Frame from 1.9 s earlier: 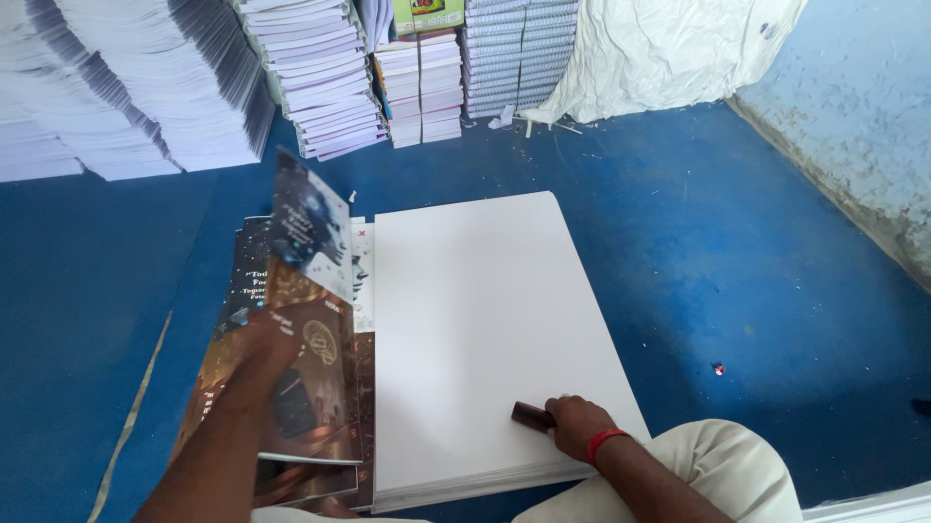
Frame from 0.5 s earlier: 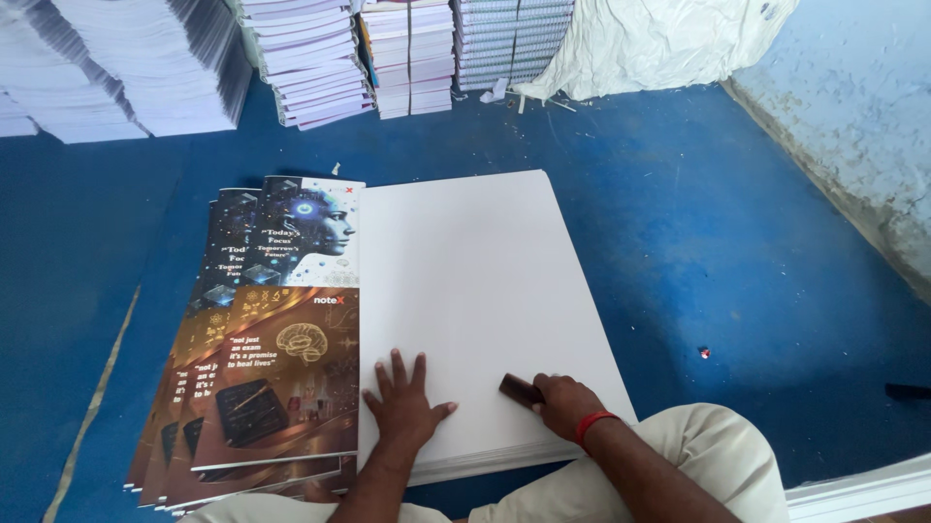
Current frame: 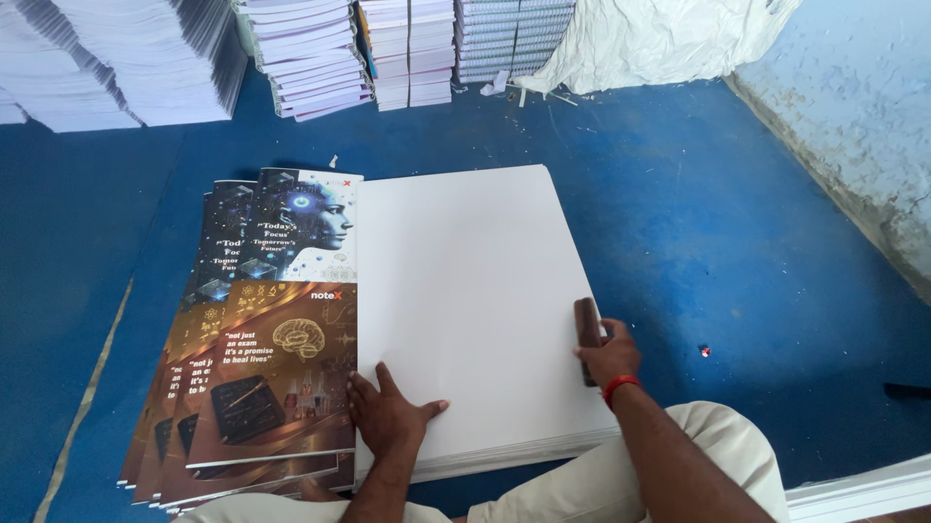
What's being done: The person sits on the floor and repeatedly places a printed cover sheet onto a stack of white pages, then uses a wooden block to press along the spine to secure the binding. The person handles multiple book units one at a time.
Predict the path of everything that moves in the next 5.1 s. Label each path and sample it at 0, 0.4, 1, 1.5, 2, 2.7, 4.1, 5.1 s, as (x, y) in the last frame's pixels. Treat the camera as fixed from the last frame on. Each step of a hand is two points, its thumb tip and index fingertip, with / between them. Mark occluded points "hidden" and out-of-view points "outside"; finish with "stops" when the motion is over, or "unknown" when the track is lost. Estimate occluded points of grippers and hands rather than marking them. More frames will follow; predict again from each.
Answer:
dark wooden block: (589, 334) (610, 321) stops
printed notebook cover sheet: (473, 304) (473, 304) (474, 300) (473, 301) (479, 299) (483, 307) (470, 285) (466, 284)
left hand: (446, 405)/(374, 364) (440, 407)/(371, 362) (398, 390)/(350, 377) (393, 383)/(363, 372) (387, 376)/(361, 365) (415, 378)/(397, 352) (419, 369)/(401, 354) (414, 369)/(404, 355)
right hand: (576, 351)/(603, 324) (617, 342)/(636, 319) (627, 328)/(632, 320) (603, 346)/(605, 336) (600, 329)/(610, 306) (511, 336)/(505, 308) (434, 370)/(461, 295) (426, 369)/(455, 301)

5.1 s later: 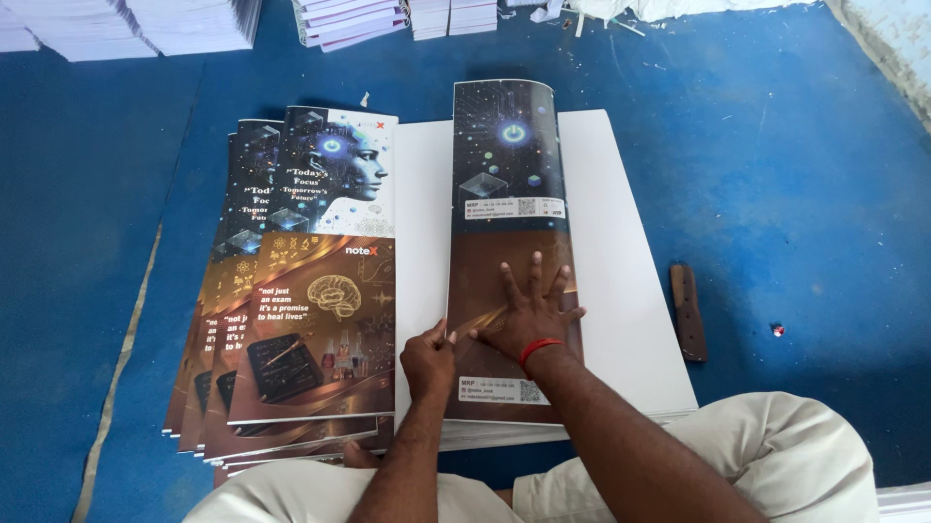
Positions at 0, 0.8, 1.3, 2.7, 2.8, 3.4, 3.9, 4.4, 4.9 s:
dark wooden block: (688, 312) (688, 312) (688, 312) (688, 312) (688, 312) (688, 312) (688, 296) (688, 283) (649, 243)
left hand: (454, 337)/(443, 321) (459, 340)/(444, 321) (457, 346)/(444, 331) (469, 289)/(455, 273) (470, 290)/(460, 268) (504, 282)/(502, 253) (503, 282)/(500, 253) unknown
right hand: (469, 340)/(502, 267) (479, 318)/(506, 257) (508, 283)/(519, 212) (508, 289)/(519, 222) (508, 290)/(519, 222) (508, 288)/(518, 223) (633, 268)/(637, 250) (686, 309)/(696, 291) (661, 270)/(662, 261)

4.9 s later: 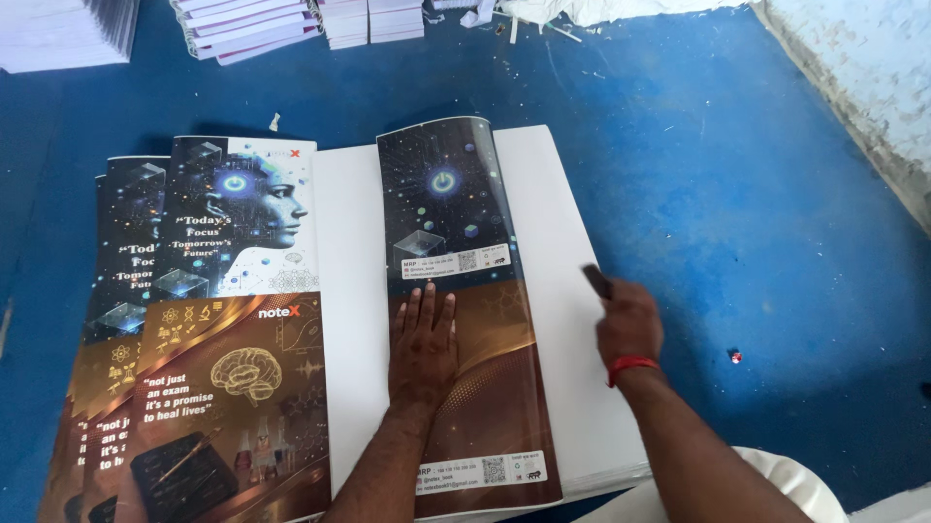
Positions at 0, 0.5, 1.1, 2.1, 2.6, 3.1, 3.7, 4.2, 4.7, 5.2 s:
dark wooden block: (599, 285) (514, 269) (518, 302) (528, 364) (535, 402) (542, 431) (549, 474) (556, 486) (533, 486) (533, 378)
right hand: (609, 300)/(610, 291) (508, 289)/(494, 274) (505, 315)/(499, 302) (513, 375)/(510, 362) (528, 413)/(514, 395) (532, 437)/(519, 431) (537, 483)/(532, 484) (546, 495)/(534, 496) (532, 481)/(528, 482) (532, 381)/(515, 365)

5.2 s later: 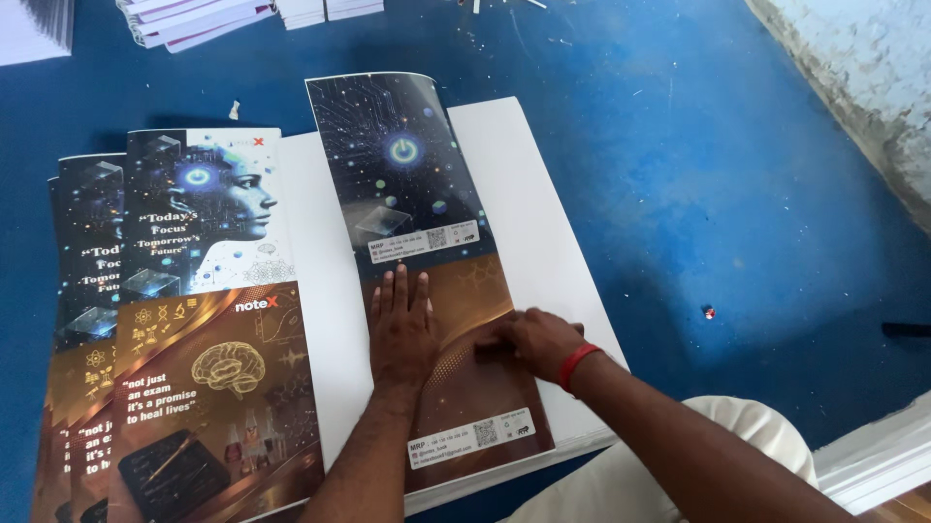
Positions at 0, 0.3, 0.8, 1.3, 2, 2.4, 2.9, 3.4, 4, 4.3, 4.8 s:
dark wooden block: (512, 346) (502, 315) (500, 275) (495, 245) (490, 226) (485, 213) (480, 207) (475, 190) (467, 155) (464, 138) (460, 124)
right hand: (512, 351)/(495, 336) (505, 321)/(500, 308) (502, 277)/(495, 269) (494, 251)/(494, 241) (492, 229)/(490, 225) (489, 218)/(483, 212) (488, 209)/(480, 204) (480, 193)/(474, 188) (469, 154)/(462, 153) (468, 140)/(461, 137) (465, 124)/(456, 122)

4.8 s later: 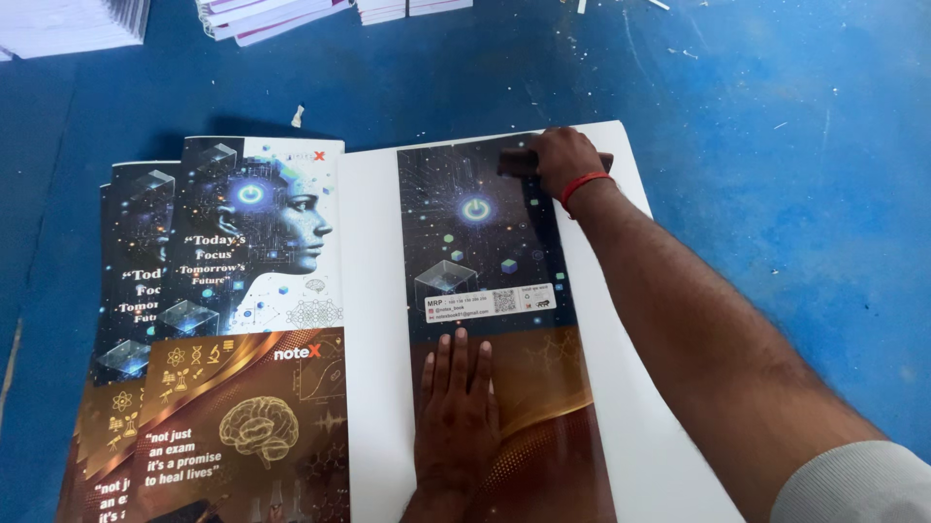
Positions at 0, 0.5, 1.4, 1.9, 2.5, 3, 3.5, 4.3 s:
dark wooden block: (541, 163) (532, 140) (529, 120) (568, 195) (642, 328) (699, 460) outside outside
left hand: (490, 390)/(481, 342) (490, 387)/(480, 342) (488, 382)/(478, 339) (486, 377)/(478, 335) (493, 377)/(486, 336) (501, 382)/(486, 337) (539, 390)/(514, 350) (551, 377)/(548, 372)
right hand: (547, 163)/(536, 160) (540, 146)/(528, 142) (545, 129)/(556, 132) (558, 161)/(600, 175) (612, 260)/(626, 252) (619, 322)/(626, 312) (627, 370)/(633, 354) (658, 359)/(655, 348)

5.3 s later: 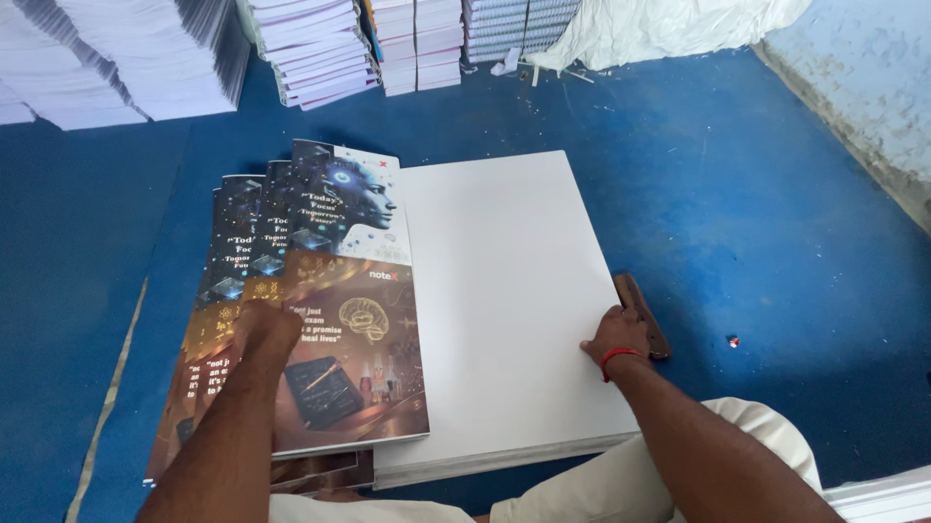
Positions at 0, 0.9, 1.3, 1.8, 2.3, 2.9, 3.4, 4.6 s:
printed notebook cover sheet: (346, 283) (287, 310) (271, 312) stops
printed notebook cover sheet: (493, 302) (493, 302) (493, 302) (488, 301) (489, 303) (499, 294) (508, 280) (486, 281)
left hand: (291, 310)/(275, 316) (219, 368)/(188, 370) (253, 356)/(192, 357) (426, 357)/(386, 333) (445, 378)/(392, 329) (421, 331)/(394, 328) (421, 326)/(420, 330) (424, 302)/(425, 310)
right hand: (582, 344)/(622, 312) (583, 348)/(639, 309) (585, 345)/(646, 303) (606, 326)/(635, 302) (602, 312)/(627, 286) (627, 267)/(620, 232) (528, 286)/(501, 265) (466, 341)/(470, 273)

